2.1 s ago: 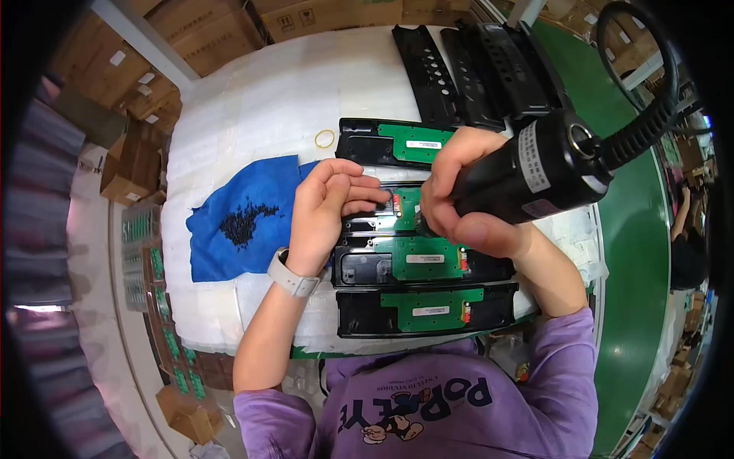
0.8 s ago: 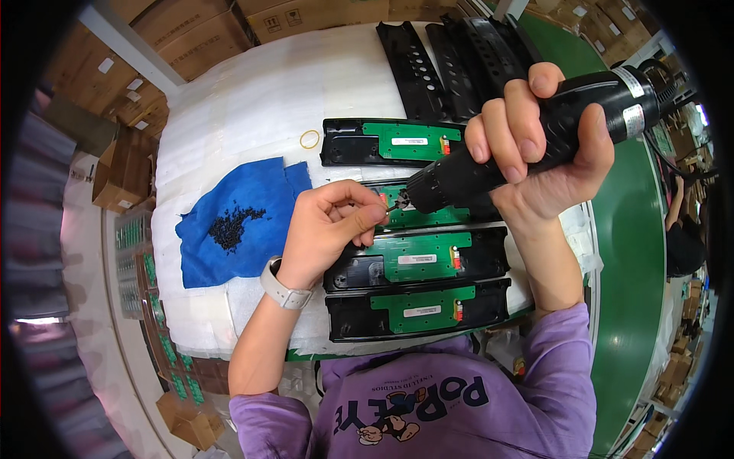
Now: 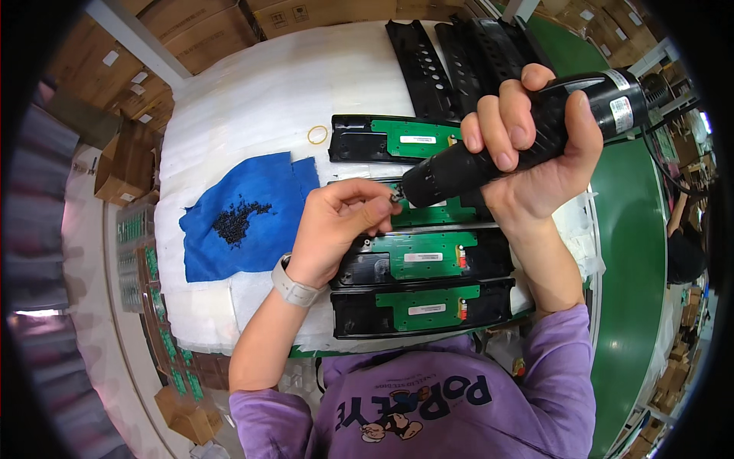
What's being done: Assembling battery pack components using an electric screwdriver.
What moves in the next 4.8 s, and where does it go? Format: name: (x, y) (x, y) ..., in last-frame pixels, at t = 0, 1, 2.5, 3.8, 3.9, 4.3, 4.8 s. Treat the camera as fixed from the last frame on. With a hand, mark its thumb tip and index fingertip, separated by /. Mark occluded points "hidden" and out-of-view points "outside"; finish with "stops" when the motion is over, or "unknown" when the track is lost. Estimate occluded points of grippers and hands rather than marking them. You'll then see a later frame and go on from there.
black electric screwdriver: (522, 138) (428, 226) (497, 115) (555, 134) (555, 141) (540, 161) (533, 161)
left hand: (388, 205)/(393, 198) (332, 167)/(343, 167) (369, 192)/(384, 197) (356, 176)/(370, 170) (354, 176)/(369, 168) (355, 174)/(368, 184) (370, 187)/(369, 184)
right hand: (585, 95)/(541, 69) (358, 267)/(362, 241) (557, 67)/(507, 55) (531, 127)/(510, 109) (523, 141)/(508, 119) (462, 185)/(479, 161) (458, 185)/(469, 163)

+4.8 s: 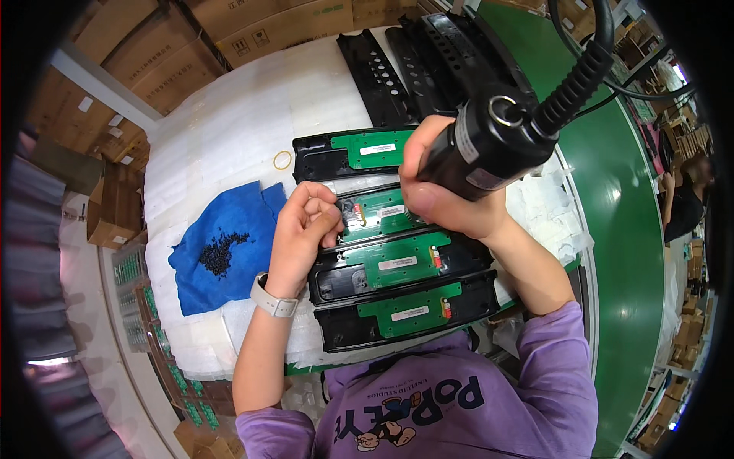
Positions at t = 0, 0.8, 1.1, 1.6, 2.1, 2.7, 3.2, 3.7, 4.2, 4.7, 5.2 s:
black electric screwdriver: (479, 151) (508, 164) (504, 162) (521, 184) (502, 209) (519, 209) (527, 191) (527, 183) (555, 151) (557, 152) (538, 170)
left hand: (336, 203)/(336, 201) (378, 247)/(379, 236) (383, 257)/(385, 242) (315, 200)/(330, 179) (330, 207)/(336, 190) (356, 211)/(407, 218) (384, 240)/(392, 239) (395, 261)/(397, 250) (364, 237)/(352, 207) stops
right hand: (405, 191)/(414, 167) (562, 132)/(519, 108) (534, 120)/(500, 108) (459, 227)/(455, 186) (419, 258)/(430, 223) (582, 241)/(529, 176) (608, 192)/(558, 146) (589, 172)/(536, 137) (530, 168)/(505, 140) (536, 171)/(508, 136) (490, 200)/(487, 177)

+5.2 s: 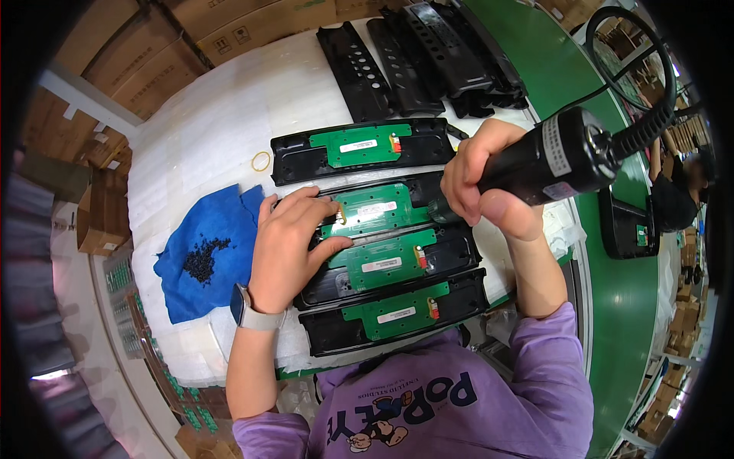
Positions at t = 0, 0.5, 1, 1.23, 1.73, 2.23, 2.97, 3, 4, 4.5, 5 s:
black electric screwdriver: (528, 166) (577, 151) (604, 168) (590, 165) (571, 166) (557, 164) (543, 140) (537, 135) (481, 116) (441, 110) (414, 94)
black panel with green circuit board: (382, 208) (385, 200) (380, 146) (363, 143) stops
black panel with green circuit board: (385, 264) (385, 264) (385, 264) (385, 264) (387, 238) (360, 214) stops
black panel with green circuit board: (393, 312) (393, 312) (393, 312) (393, 312) (406, 284) (395, 258) stops
left hand: (346, 242)/(334, 210) (345, 234)/(339, 202) (306, 131)/(306, 120) (356, 247)/(352, 217) (400, 323)/(401, 273) (254, 257)/(250, 242) (226, 234)/(234, 228) (239, 228)/(249, 220) (354, 236)/(355, 232) (326, 208)/(333, 211) (326, 206)/(330, 198)
right hand: (475, 200)/(472, 174) (563, 172)/(529, 133) (649, 186)/(619, 145) (647, 184)/(614, 133) (633, 169)/(592, 122) (620, 155)/(586, 120) (593, 129)/(537, 94) (590, 120)/(530, 86) (526, 72)/(435, 61) (457, 49)/(421, 64) (352, 127)/(351, 110)

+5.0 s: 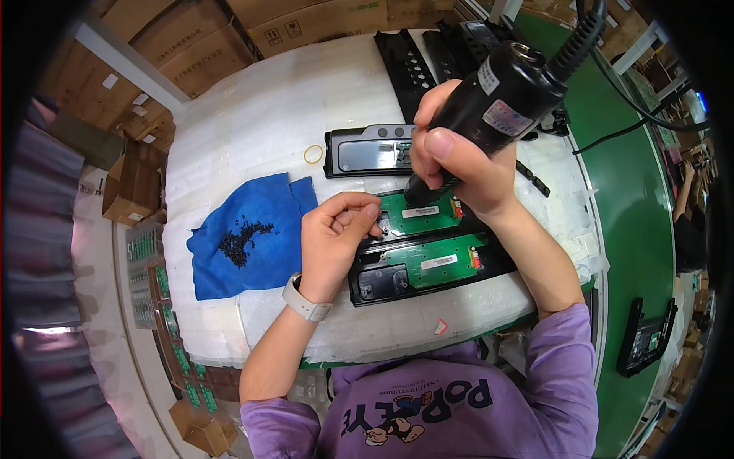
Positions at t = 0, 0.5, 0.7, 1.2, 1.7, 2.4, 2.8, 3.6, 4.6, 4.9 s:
black electric screwdriver: (482, 115) (447, 131) (492, 123) (520, 130) (506, 135) (479, 141) (460, 162) (527, 140) (468, 98) (459, 100)
left hand: (377, 206)/(380, 200) (376, 205)/(385, 209) (372, 204)/(379, 211) (387, 226)/(386, 223) (379, 213)/(385, 224) (351, 194)/(365, 188) (347, 189)/(364, 199) (376, 214)/(379, 207) (267, 231)/(256, 224) (262, 231)/(256, 228)
right hand: (426, 136)/(421, 120) (381, 183)/(393, 159) (423, 163)/(421, 134) (559, 93)/(495, 80) (553, 81)/(508, 75) (415, 180)/(412, 147) (390, 220)/(399, 188) (584, 98)/(539, 80) (422, 118)/(412, 104) (412, 119)/(409, 107)

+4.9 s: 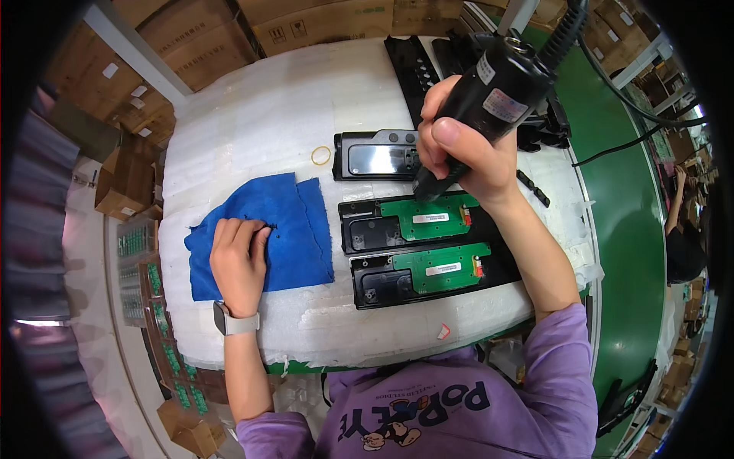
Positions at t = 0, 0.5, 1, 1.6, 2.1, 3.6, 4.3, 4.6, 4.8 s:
black electric screwdriver: (482, 111) (464, 109) (563, 137) (567, 159) (546, 113) (583, 172) (551, 159) (535, 124) (525, 122)
left hand: (265, 232)/(259, 228) (271, 206)/(279, 208) (390, 203)/(401, 203) (392, 216)/(401, 209) (385, 215)/(390, 213) (391, 218)/(396, 221) (397, 225)/(400, 226) (376, 210)/(379, 209) (377, 210)/(381, 210)
right hand: (437, 127)/(431, 114) (414, 139)/(420, 131) (611, 112)/(577, 83) (602, 156)/(558, 118) (520, 103)/(500, 98) (628, 200)/(574, 141) (587, 132)/(541, 110) (498, 132)/(483, 120) (491, 134)/(478, 122)

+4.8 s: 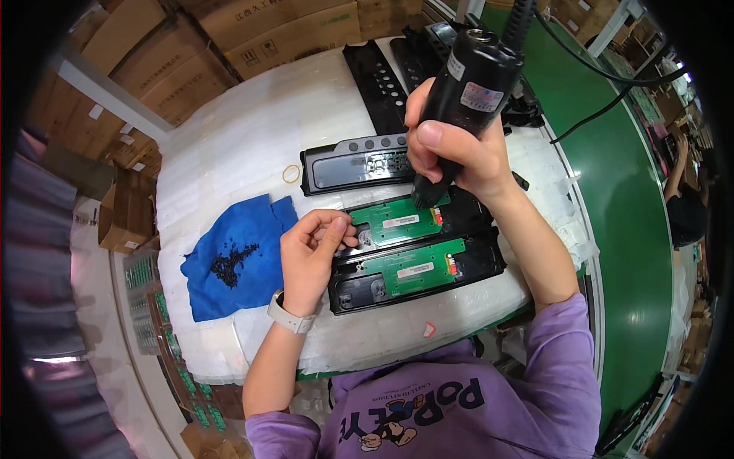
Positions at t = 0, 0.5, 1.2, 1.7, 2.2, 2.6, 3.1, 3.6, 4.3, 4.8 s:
black electric screwdriver: (461, 109) (463, 116) (507, 144) (489, 151) (463, 137) (459, 135) (450, 165) (487, 151) (504, 96) (500, 96)
left hand: (344, 219)/(350, 219) (343, 218)/(350, 220) (367, 237)/(369, 234) (376, 247)/(376, 240) (359, 234)/(363, 232) (363, 233)/(366, 230) (362, 235)/(365, 225) (375, 248)/(376, 237) (250, 245)/(231, 234) (228, 263)/(224, 263)
right hand: (422, 129)/(414, 119) (417, 158)/(419, 144) (560, 107)/(504, 91) (523, 115)/(468, 104) (412, 175)/(407, 150) (406, 178)/(407, 159) (387, 224)/(394, 194) (517, 110)/(472, 105) (471, 103)/(458, 98) (467, 107)/(457, 104)

